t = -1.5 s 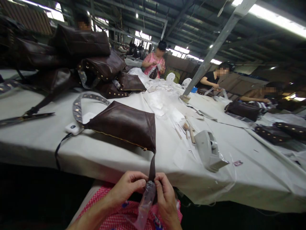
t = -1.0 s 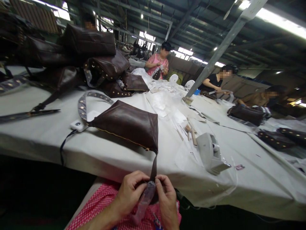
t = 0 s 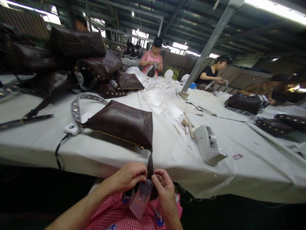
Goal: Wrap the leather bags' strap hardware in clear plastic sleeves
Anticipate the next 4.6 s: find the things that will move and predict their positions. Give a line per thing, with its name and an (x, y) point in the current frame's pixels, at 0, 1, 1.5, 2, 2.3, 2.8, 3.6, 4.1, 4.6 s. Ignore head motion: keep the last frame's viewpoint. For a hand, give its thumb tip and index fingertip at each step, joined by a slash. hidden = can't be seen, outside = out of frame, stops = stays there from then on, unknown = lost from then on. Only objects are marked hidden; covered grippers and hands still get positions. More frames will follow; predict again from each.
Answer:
short clear plastic sleeve: (141, 199) (149, 201) (158, 203) (153, 204) (151, 203) (138, 195) (135, 195) (136, 184) (140, 179)
left hand: (145, 179)/(144, 184) (147, 189)/(144, 186) (149, 189)/(151, 190) (147, 188)/(148, 193) (147, 187)/(148, 195) (142, 173)/(139, 182) (142, 185)/(144, 184) (138, 189)/(145, 180) (132, 204)/(140, 188)

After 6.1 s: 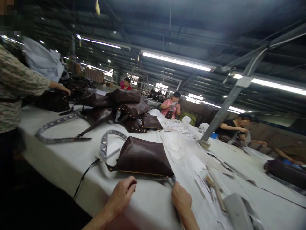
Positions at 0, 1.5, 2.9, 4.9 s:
brown leather bag with studded strap: (143, 158) (152, 157) (160, 167) (165, 165)
short clear plastic sleeve: (172, 183) hidden (191, 190) (191, 190)
long clear plastic sleeve: (106, 135) (112, 136) outside (138, 214)
left hand: (135, 186)/(137, 189) (125, 171)/(131, 166) outside (144, 222)/(143, 223)
right hand: (177, 188)/(174, 190) (115, 146)/(115, 143) outside unknown

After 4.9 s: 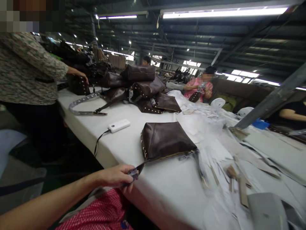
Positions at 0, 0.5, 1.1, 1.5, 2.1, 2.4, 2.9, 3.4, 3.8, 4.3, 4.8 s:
brown leather bag with studded strap: (166, 141) (161, 140) (153, 138) (152, 137) (151, 137) (151, 137) (151, 138) (152, 138) (155, 137) (158, 140) (159, 139)
long clear plastic sleeve: (131, 174) (129, 172) (126, 171) (126, 172) (126, 171) (125, 171) (126, 172) (126, 173) (126, 171) (127, 173) (128, 181)
small pink thread snips: hidden (155, 217) (132, 163) (125, 158) (124, 159) (125, 160) (122, 159) (121, 158) (155, 179) outside outside
thin clear plastic strip: hidden hidden (142, 196) (153, 204) (150, 203) (149, 204) (146, 201) (147, 202) (164, 214) outside hidden
left hand: (135, 181)/(135, 182) (130, 179)/(130, 179) (124, 179)/(125, 181) (123, 180)/(123, 182) (124, 180)/(124, 182) (124, 180)/(125, 181) (123, 181)/(125, 182) (123, 181)/(125, 183) (126, 181)/(127, 180) (129, 175)/(131, 172) (135, 176)/(131, 181)

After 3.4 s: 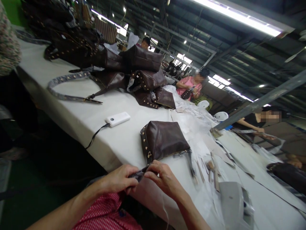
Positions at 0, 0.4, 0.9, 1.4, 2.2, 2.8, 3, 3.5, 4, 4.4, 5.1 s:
brown leather bag with studded strap: (163, 140) (165, 140) (161, 138) (170, 141) (169, 142) (167, 141) (167, 142) (167, 141) (163, 141) (159, 137) (156, 138)
long clear plastic sleeve: (137, 176) (136, 174) (130, 171) (140, 184) (137, 188) (140, 184) (126, 196) (124, 181) (126, 184) (122, 187) (131, 186)
small pink thread snips: (149, 171) (175, 187) outside outside stops
thin clear plastic strip: (164, 206) (175, 212) outside hidden hidden hidden hidden hidden hidden hidden hidden
left hand: (135, 185)/(137, 187) (137, 184)/(138, 183) (133, 174)/(133, 169) (148, 180)/(142, 184) (145, 177)/(140, 185) unknown
right hand: (144, 173)/(146, 177) (176, 187)/(172, 195) outside (210, 212)/(206, 207) (147, 181)/(144, 185) (148, 161)/(146, 165) (146, 161)/(147, 165) (144, 163)/(144, 162) (146, 160)/(141, 162) (150, 148)/(151, 151) (150, 154)/(150, 155)

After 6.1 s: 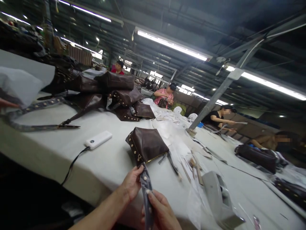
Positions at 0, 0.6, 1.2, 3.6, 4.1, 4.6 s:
brown leather bag with studded strap: (147, 145) (145, 149) (147, 149) (145, 137) (145, 138) (142, 137)
long clear plastic sleeve: (147, 198) (144, 199) (143, 199) (145, 223) (111, 212) (103, 195)
left hand: (145, 165)/(143, 167) (144, 178)/(145, 185) (140, 172)/(142, 178) (121, 151)/(121, 151) (157, 227)/outside unknown
right hand: (149, 192)/(145, 201) (139, 184)/(138, 191) (139, 183)/(138, 191) outside outside/(166, 203) (164, 194)/(159, 188)

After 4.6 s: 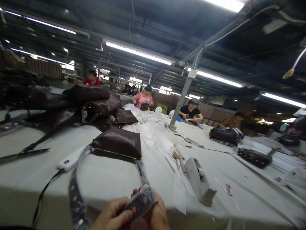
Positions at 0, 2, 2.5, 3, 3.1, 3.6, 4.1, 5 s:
long clear plastic sleeve: (79, 217) hidden (93, 203) (93, 205) (91, 198) (82, 205) (87, 191) (88, 184)

